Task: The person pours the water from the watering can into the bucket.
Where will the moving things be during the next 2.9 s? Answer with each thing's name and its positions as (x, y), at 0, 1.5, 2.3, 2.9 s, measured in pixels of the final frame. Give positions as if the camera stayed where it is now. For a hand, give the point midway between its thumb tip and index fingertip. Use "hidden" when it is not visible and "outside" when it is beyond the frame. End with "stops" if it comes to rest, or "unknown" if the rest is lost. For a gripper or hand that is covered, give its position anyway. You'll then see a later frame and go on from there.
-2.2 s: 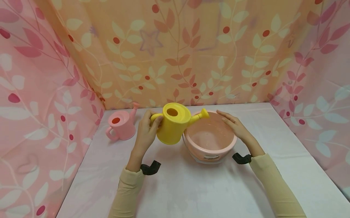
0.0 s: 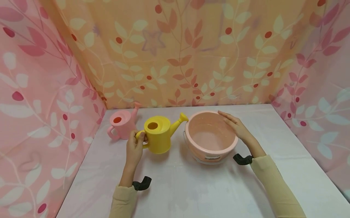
yellow watering can: (158, 136) (143, 132) stops
left hand: (143, 134) (131, 136) (132, 138) unknown

